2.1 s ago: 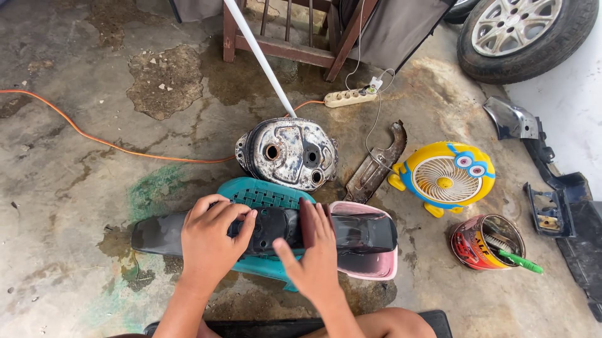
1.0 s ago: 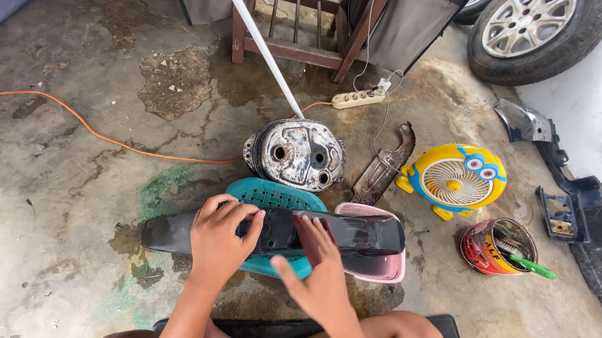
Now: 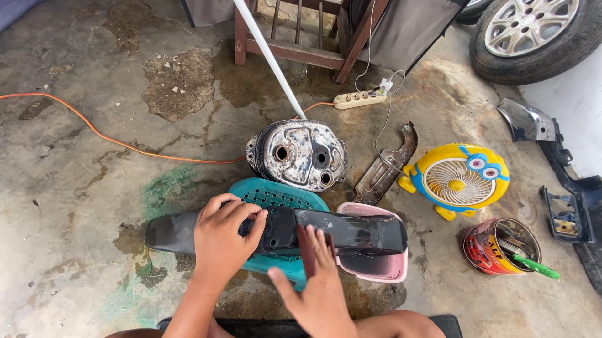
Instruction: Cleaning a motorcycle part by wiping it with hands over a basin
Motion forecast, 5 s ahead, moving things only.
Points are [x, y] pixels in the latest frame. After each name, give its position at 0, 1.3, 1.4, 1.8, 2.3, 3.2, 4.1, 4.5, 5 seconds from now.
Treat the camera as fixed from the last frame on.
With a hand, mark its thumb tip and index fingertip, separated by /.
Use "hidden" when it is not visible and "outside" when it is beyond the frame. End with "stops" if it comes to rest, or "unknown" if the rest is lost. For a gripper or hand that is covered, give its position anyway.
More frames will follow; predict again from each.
reddish-brown sandpaper: [307, 250] [310, 248] [295, 256] [298, 245] [300, 243] [309, 248] [368, 233] [362, 240] [372, 236]
right hand: [270, 270]/[304, 225] [271, 259]/[329, 227] [251, 279]/[302, 234] [264, 263]/[313, 219] [266, 262]/[318, 220] [282, 268]/[315, 228] [358, 240]/[374, 223] [350, 246]/[373, 232] [369, 243]/[379, 227]

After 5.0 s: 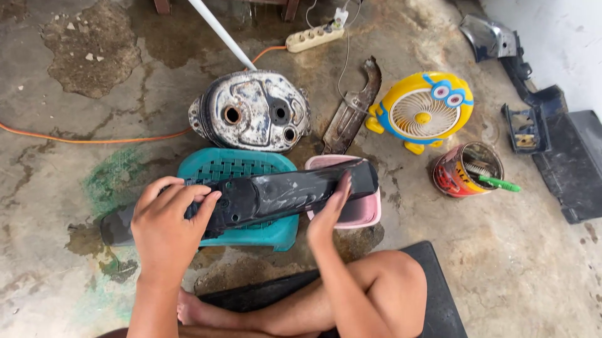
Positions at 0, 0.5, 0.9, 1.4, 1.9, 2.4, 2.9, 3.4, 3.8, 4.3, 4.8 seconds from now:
reddish-brown sandpaper: [342, 187] [341, 195] [330, 196] [346, 186] [305, 211] [264, 227] [256, 222] [301, 177] [333, 167] [294, 186] [258, 212]
right hand: [339, 195]/[348, 177] [334, 200]/[347, 183] [314, 203]/[335, 179] [346, 191]/[352, 174] [282, 230]/[318, 194] [234, 263]/[262, 205] [229, 258]/[253, 199] [296, 190]/[293, 158] [348, 161]/[328, 155] [286, 203]/[287, 163] [228, 251]/[255, 186]

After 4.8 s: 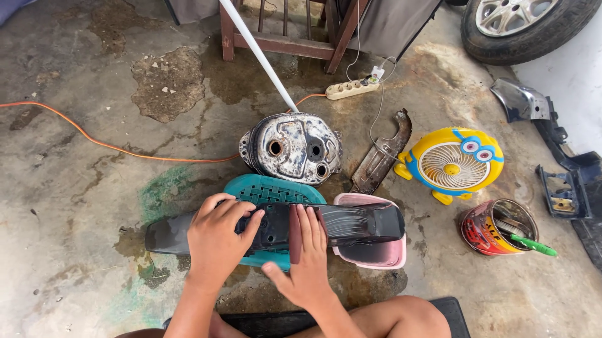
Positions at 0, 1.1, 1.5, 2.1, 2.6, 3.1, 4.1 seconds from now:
reddish-brown sandpaper: [295, 233] [366, 207] [298, 232] [351, 214] [369, 208] [308, 228] [366, 209]
right hand: [267, 264]/[295, 210] [371, 214]/[364, 198] [265, 268]/[299, 207] [334, 218]/[351, 199] [374, 209]/[367, 197] [284, 255]/[307, 203] [380, 208]/[366, 199]

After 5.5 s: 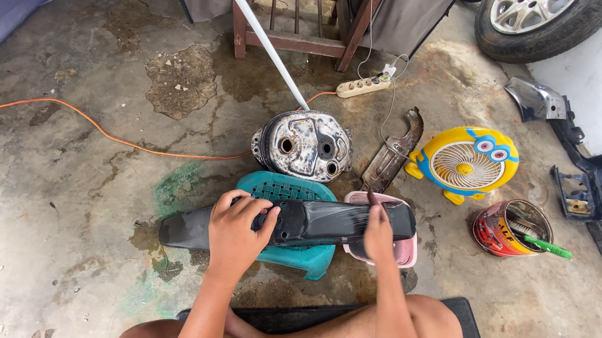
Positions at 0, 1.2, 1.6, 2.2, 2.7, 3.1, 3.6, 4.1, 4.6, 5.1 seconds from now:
reddish-brown sandpaper: [373, 200] [318, 217] [368, 203] [309, 222] [365, 206] [347, 215] [312, 219] [379, 205] [344, 212] [328, 223]
right hand: [378, 203]/[376, 194] [294, 247]/[320, 193] [365, 206]/[364, 190] [289, 250]/[309, 198] [353, 213]/[363, 190] [331, 232]/[348, 197] [283, 256]/[316, 195] [380, 207]/[376, 194] [327, 224]/[344, 192] [301, 243]/[324, 201]

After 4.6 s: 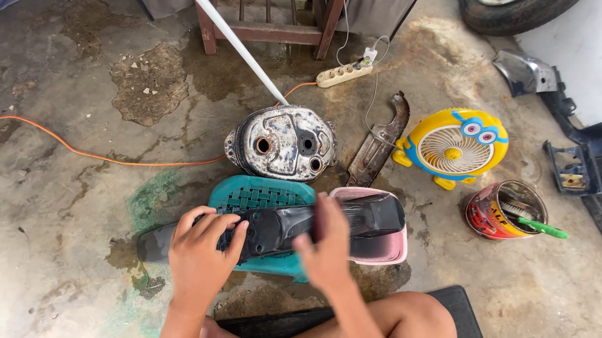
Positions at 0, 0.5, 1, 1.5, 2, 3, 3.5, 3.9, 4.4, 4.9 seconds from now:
reddish-brown sandpaper: [320, 218] [302, 232] [335, 213] [364, 203] [362, 210] [369, 203] [372, 208] [318, 231] [311, 223] [353, 212]
left hand: [243, 223]/[237, 223] [241, 217]/[235, 221] [240, 218]/[236, 221] [243, 221]/[237, 223] [242, 220]/[237, 225] [250, 229]/[240, 218] [279, 271]/[262, 209] [270, 259]/[254, 202] stops
right hand: [300, 235]/[320, 194] [273, 257]/[298, 208] [323, 221]/[337, 193] [378, 204]/[360, 188] [363, 215]/[363, 195] [374, 204]/[364, 190] [369, 208]/[366, 193] [294, 270]/[313, 207] [295, 253]/[311, 199] [338, 219]/[347, 192]

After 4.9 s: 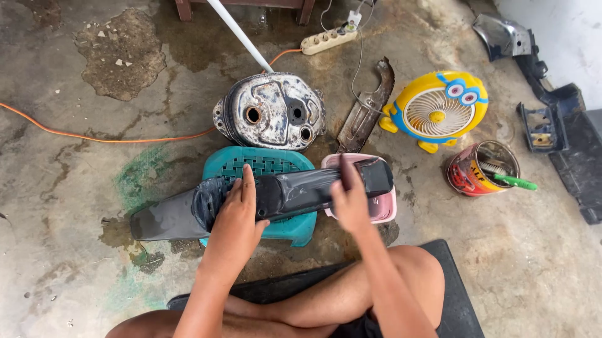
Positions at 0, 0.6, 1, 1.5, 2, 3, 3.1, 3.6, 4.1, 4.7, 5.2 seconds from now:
black plastic motorcycle fender: [265, 197] [264, 197] [266, 197] [265, 199] [264, 199] [255, 201] stops
reddish-brown sandpaper: [345, 174] [346, 183] [325, 190] [288, 203] [293, 192] [341, 187] [338, 191] [353, 180] [367, 178] [355, 179] [374, 172]
left hand: [267, 223]/[248, 165] [265, 224]/[245, 167] [264, 223]/[244, 165] [264, 227]/[244, 172] [261, 225]/[246, 170] [254, 233]/[232, 161] [244, 234]/[221, 158] [238, 229]/[217, 165] [239, 228]/[217, 166] [240, 229]/[222, 167] [242, 226]/[227, 169]
right hand: [331, 181]/[338, 155] [324, 194]/[342, 164] [298, 216]/[328, 171] [267, 245]/[284, 182] [263, 239]/[290, 171] [332, 208]/[334, 169] [324, 218]/[332, 172] [346, 190]/[350, 164] [354, 177]/[364, 159] [342, 185]/[357, 167] [364, 182]/[367, 168]

